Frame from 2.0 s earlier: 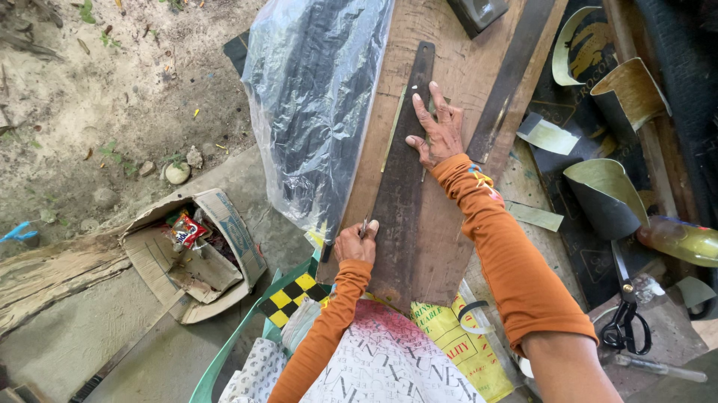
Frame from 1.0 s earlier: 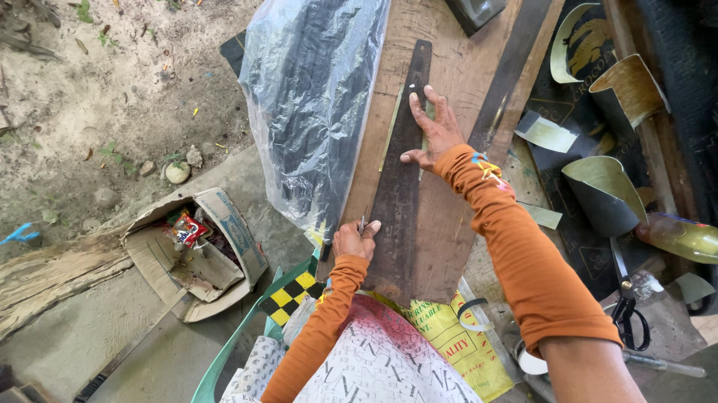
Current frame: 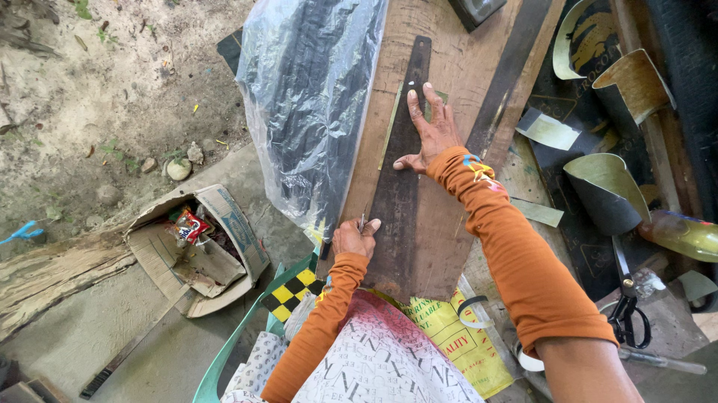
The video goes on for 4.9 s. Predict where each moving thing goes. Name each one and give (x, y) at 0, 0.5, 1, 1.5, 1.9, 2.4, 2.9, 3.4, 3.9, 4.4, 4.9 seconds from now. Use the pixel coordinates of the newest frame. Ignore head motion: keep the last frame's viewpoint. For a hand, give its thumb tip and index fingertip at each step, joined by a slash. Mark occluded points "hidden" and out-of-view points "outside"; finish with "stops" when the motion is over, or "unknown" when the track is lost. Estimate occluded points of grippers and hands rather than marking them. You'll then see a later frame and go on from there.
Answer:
small craft knife: (361, 224) (359, 230) (346, 232) (326, 263) (334, 271) (387, 135) (390, 107) (391, 101) (384, 118) (406, 6) outside
clear plastic bag of black strips: (309, 107) (309, 107) (309, 107) (313, 111) (313, 107) (340, 40) stops
left hand: (377, 220)/(365, 229) (371, 224)/(359, 233) (344, 221)/(352, 231) (325, 266)/(321, 258) (336, 269)/(339, 270) (390, 137)/(390, 125) (394, 105)/(398, 93) (394, 99)/(398, 96) (383, 122)/(387, 122) (404, 2)/(404, 19) (377, 13)/(376, 4)

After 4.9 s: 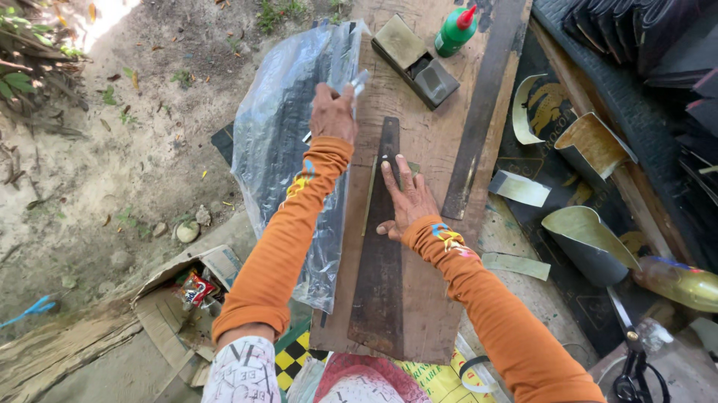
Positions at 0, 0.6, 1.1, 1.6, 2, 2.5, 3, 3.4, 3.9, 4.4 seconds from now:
small craft knife: (350, 92) (364, 92) (355, 191) (364, 196) (360, 221) (357, 222) (385, 219) (371, 166) (389, 139) (396, 141)
small pale gray sandpaper piece: (706, 334) (706, 334) (706, 334) (706, 334) (706, 334) outside (577, 297) (443, 145) (421, 136) (425, 133)
left hand: (341, 104)/(340, 96) (357, 108)/(359, 99) (356, 195)/(357, 191) (365, 205)/(363, 198) (361, 218)/(361, 214) (361, 218)/(358, 215) (384, 217)/(387, 217) (370, 170)/(365, 168) (383, 149)/(384, 136) (389, 155)/(403, 137)
right hand: (381, 234)/(384, 162) (382, 226)/(385, 153) (385, 214)/(389, 143) (467, 297)/(466, 275) (714, 342)/outside outside (597, 304)/(618, 296) (457, 149)/(476, 143) (435, 133)/(453, 132) (438, 132)/(455, 133)

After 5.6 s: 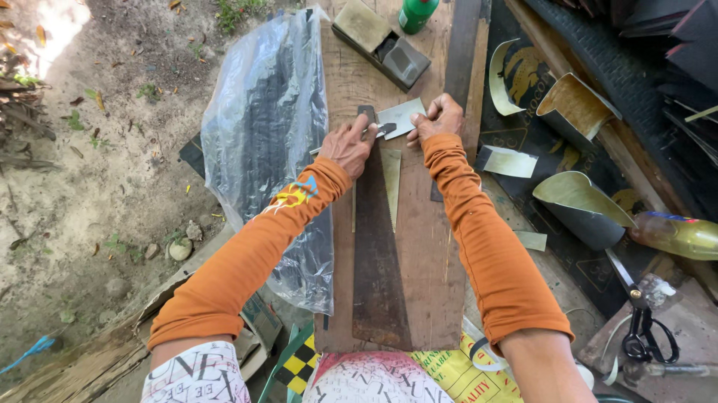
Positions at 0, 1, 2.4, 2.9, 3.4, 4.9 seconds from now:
small craft knife: (368, 133) (372, 117) (374, 112) (360, 150) (307, 221) (350, 173)
small pale gray sandpaper piece: (402, 118) (404, 114) (407, 111) (410, 113) (417, 124) (417, 124)
left hand: (362, 147)/(372, 125) (360, 136)/(376, 112) (362, 137)/(370, 119) (347, 160)/(355, 149) (310, 226)/(313, 222) (351, 175)/(353, 168)
right hand: (414, 112)/(430, 112) (416, 111)/(432, 110) (419, 113)/(436, 113) (424, 110)/(440, 105) (386, 188)/(379, 163) (371, 238)/(364, 167)

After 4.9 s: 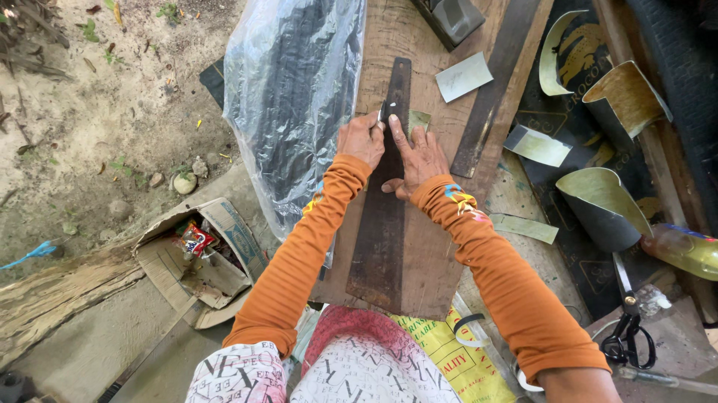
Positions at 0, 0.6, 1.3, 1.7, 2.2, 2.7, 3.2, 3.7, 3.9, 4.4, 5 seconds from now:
small craft knife: (378, 120) (381, 120) (381, 128) (375, 154) (364, 210) (377, 138) (378, 119) (381, 121) (380, 124) (360, 190) (379, 119)
left hand: (379, 122)/(382, 116) (381, 123)/(386, 121) (379, 133)/(382, 123) (375, 162)/(378, 156) (363, 218)/(366, 203) (375, 145)/(377, 133) (379, 122)/(385, 108) (380, 128)/(383, 117) (381, 134)/(383, 124) (360, 193)/(362, 182) (378, 120)/(382, 107)

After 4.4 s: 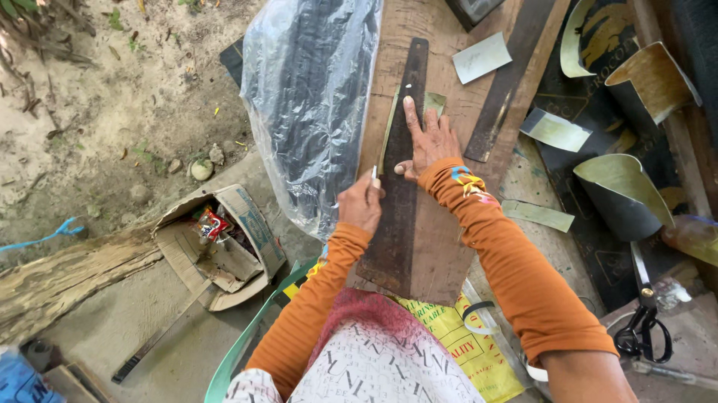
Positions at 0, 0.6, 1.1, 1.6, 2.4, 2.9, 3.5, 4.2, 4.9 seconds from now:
small craft knife: (374, 177) (394, 105) (395, 105) (366, 143) (369, 85) (367, 97) (363, 259) (372, 270) (362, 276)
thin curling strip: hidden hidden hidden hidden hidden (384, 76) (377, 101) (369, 75) (369, 75)
left hand: (373, 179)/(375, 169) (394, 106)/(398, 94) (396, 109)/(398, 102) (385, 145)/(373, 140) (378, 90)/(368, 88) (386, 104)/(371, 108) (384, 264)/(355, 242) (383, 279)/(367, 271) (383, 286)/(357, 276)
right hand: (400, 172)/(409, 94) (404, 176)/(410, 97) (403, 173)/(408, 97) (401, 172)/(409, 95) (402, 173)/(414, 96) (416, 122)/(436, 90) (398, 69)/(410, 47) (447, 93)/(449, 85) (439, 136)/(436, 100)

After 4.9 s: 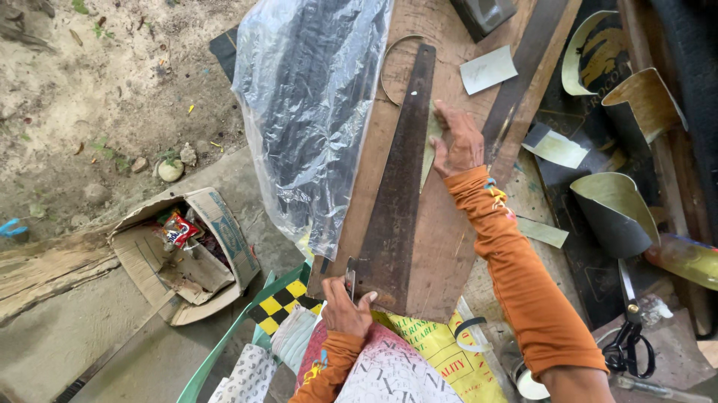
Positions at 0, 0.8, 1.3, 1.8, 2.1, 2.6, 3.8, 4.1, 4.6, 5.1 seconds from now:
small craft knife: (351, 281) (336, 304) (342, 278) (347, 273) (344, 275) (344, 273) (344, 274) (345, 272) (346, 270) (331, 238)
dark tapered saw blade: (402, 190) (400, 216) (407, 181) (409, 173) stops
left hand: (372, 292)/(346, 281) (355, 304)/(350, 303) (361, 275)/(356, 276) (365, 268)/(358, 268) (363, 270)/(355, 270) (363, 269)/(356, 268) (362, 269)/(356, 270) (362, 269)/(356, 271) (363, 269)/(356, 270) (331, 239)/(338, 236)
right hand: (438, 140)/(438, 103) (443, 143)/(438, 96) (441, 141)/(438, 99) (447, 140)/(429, 104) (448, 141)/(431, 105) (446, 142)/(429, 105) (446, 141)/(429, 104) (443, 146)/(430, 107) (404, 173)/(432, 107) (405, 170)/(435, 95)

